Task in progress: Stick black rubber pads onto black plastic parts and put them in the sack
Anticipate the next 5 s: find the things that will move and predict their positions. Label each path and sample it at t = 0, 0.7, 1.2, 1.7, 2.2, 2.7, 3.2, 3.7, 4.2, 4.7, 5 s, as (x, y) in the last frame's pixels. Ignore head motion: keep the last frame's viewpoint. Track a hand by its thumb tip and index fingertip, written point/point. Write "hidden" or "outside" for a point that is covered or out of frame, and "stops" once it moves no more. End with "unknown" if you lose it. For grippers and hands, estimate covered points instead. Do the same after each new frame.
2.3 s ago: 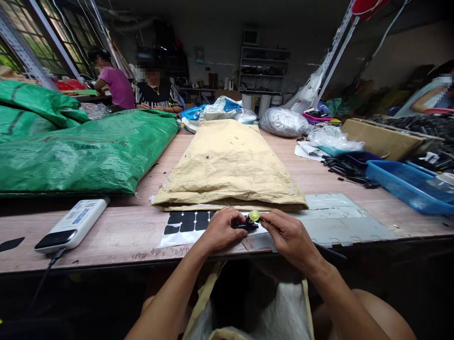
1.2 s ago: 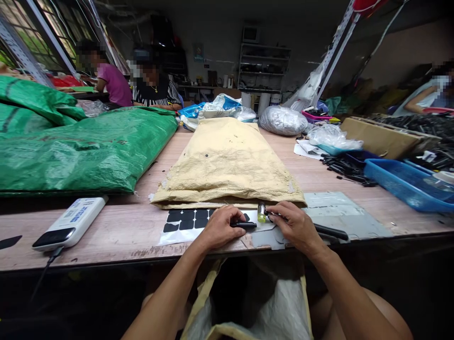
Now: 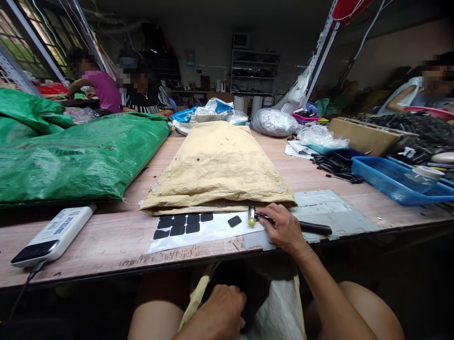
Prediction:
small mallet with yellow tip and black handle: (285, 223) (285, 223) (286, 223) (285, 223) (280, 226) (272, 228) (276, 229) (284, 222) stops
yellow woven sack: (219, 170) (222, 161) (222, 164) (218, 168) stops
left hand: (243, 328)/(245, 317) (217, 182)/(219, 175) (229, 186)/(223, 186) (233, 229)/(233, 223) (233, 231)/(235, 223) (232, 229)/(234, 224) (232, 228)/(234, 224) (232, 230)/(233, 223) (234, 236)/(236, 229) (236, 329)/(242, 316) (256, 314)/(260, 310)
right hand: (263, 218)/(257, 214) (263, 219)/(258, 213) (263, 218)/(257, 213) (264, 218)/(258, 212) (261, 216)/(252, 208) (251, 221)/(241, 211) (257, 221)/(247, 213) (266, 215)/(258, 210) stops

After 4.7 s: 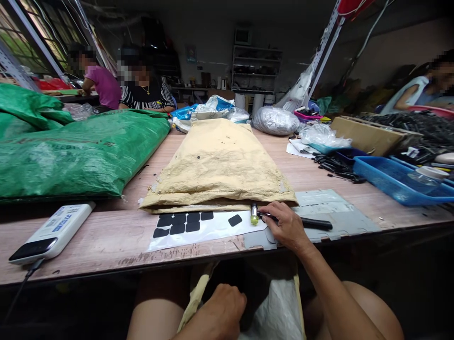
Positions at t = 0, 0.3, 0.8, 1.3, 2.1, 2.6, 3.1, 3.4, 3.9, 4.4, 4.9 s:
small mallet with yellow tip and black handle: (287, 220) (287, 220) (288, 220) (287, 220) (287, 220) (285, 221) (273, 223) (274, 226) (281, 223) stops
black plastic part: hidden hidden hidden hidden (231, 216) (232, 224) (231, 221) (230, 221) (231, 221) (230, 222) (256, 306)
left hand: (235, 327)/(241, 315) (256, 314)/(260, 310) (222, 182)/(226, 175) (238, 179)/(232, 179) (227, 222)/(230, 218) (233, 228)/(235, 221) (232, 226)/(235, 223) (232, 226)/(235, 221) (232, 227)/(233, 221) (229, 227)/(231, 220) (254, 317)/(257, 303)
right hand: (266, 216)/(259, 211) (266, 216)/(259, 211) (266, 216)/(259, 212) (265, 216)/(260, 212) (265, 216)/(260, 211) (265, 216)/(256, 208) (251, 217)/(241, 209) (251, 219)/(240, 213) (261, 214)/(253, 209) (262, 216)/(256, 212) (261, 216)/(257, 212)

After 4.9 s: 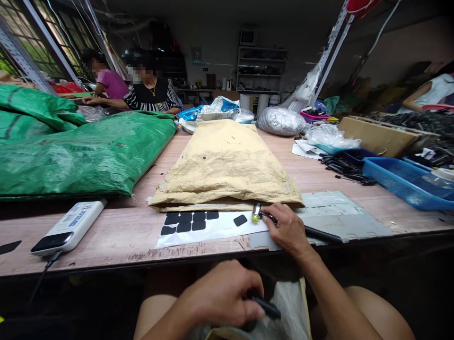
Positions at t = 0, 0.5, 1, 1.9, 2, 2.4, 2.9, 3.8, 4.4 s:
small mallet with yellow tip and black handle: (289, 225) (291, 224) (291, 225) (291, 225) (291, 224) (290, 225) (289, 222) (279, 232) (289, 223)
yellow woven sack: (225, 167) (225, 167) (227, 158) (227, 164) (226, 165) stops
left hand: (259, 316)/(262, 303) (263, 281)/(264, 278) (220, 175)/(221, 165) (217, 197)/(220, 191) (222, 199)/(225, 193) (235, 220)/(235, 214) (236, 227)/(238, 221) stops
right hand: (267, 217)/(262, 212) (267, 217)/(262, 212) (266, 216)/(261, 212) (266, 216)/(262, 213) (266, 217)/(262, 213) (265, 216)/(262, 211) (267, 212)/(260, 204) (255, 220)/(246, 215) (266, 215)/(262, 211)

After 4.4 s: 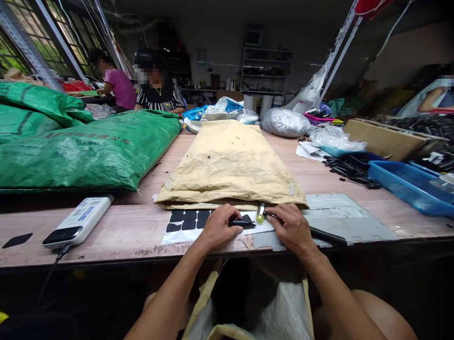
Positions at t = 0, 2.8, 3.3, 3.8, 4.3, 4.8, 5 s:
small mallet with yellow tip and black handle: (294, 225) (294, 226) (295, 226) (297, 222) (288, 230) (281, 235) (288, 234)
black plastic part: hidden hidden (217, 202) (244, 227) (246, 227) (242, 227) (246, 226)
right hand: (270, 216)/(266, 212) (270, 216)/(266, 212) (270, 216)/(266, 213) (275, 212)/(271, 206) (266, 219)/(258, 213) (257, 224)/(248, 221) (264, 222)/(255, 218)

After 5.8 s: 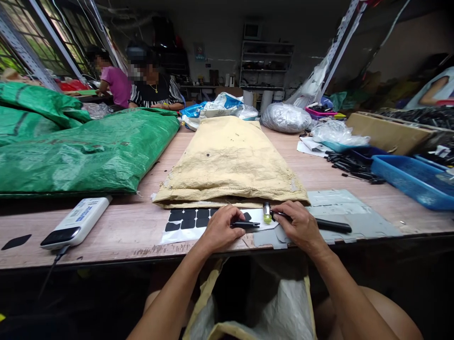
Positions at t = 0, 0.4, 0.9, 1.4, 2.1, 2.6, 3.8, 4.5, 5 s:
black plastic part: (245, 225) (266, 276) hidden hidden hidden hidden hidden hidden hidden
black plastic part: hidden hidden hidden hidden (228, 200) (248, 222) (248, 222) (247, 225) hidden
left hand: (241, 230)/(244, 222) (262, 281)/(268, 273) (260, 321)/(264, 311) (223, 186)/(226, 176) (225, 207)/(225, 203) (245, 228)/(247, 221) (245, 228)/(247, 222) (240, 229)/(244, 222) (253, 325)/(257, 312)
right hand: (277, 214)/(272, 211) (277, 214)/(273, 211) (277, 214)/(272, 211) (277, 214)/(273, 211) (277, 214)/(273, 211) (282, 210)/(276, 204) (271, 216)/(263, 210) (277, 211)/(272, 208) (277, 211)/(273, 208)

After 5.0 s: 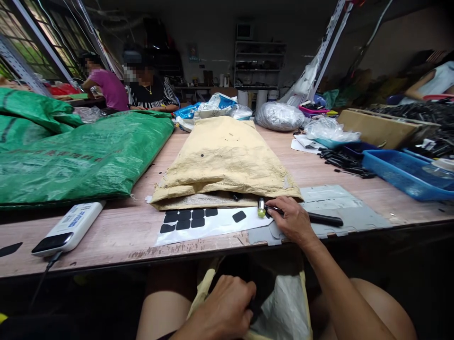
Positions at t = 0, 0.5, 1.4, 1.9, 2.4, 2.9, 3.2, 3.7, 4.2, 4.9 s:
small mallet with yellow tip and black handle: (294, 215) (295, 215) (294, 214) (287, 220) (284, 222) (291, 218) stops
black plastic part: (236, 197) (236, 205) (236, 220) (237, 220) (237, 220) (236, 221) (236, 221) (263, 305) hidden hidden
left hand: (249, 322)/(254, 309) (235, 205)/(242, 201) (237, 225)/(238, 218) (238, 226)/(239, 220) (238, 225)/(240, 220) (237, 226)/(239, 220) (236, 226)/(238, 220) (263, 318)/(266, 306) (246, 222)/(250, 222) (239, 198)/(238, 187)
right hand: (271, 208)/(266, 205) (270, 208)/(266, 206) (270, 209)/(266, 205) (264, 213)/(255, 203) (260, 216)/(250, 207) (269, 209)/(262, 205) stops

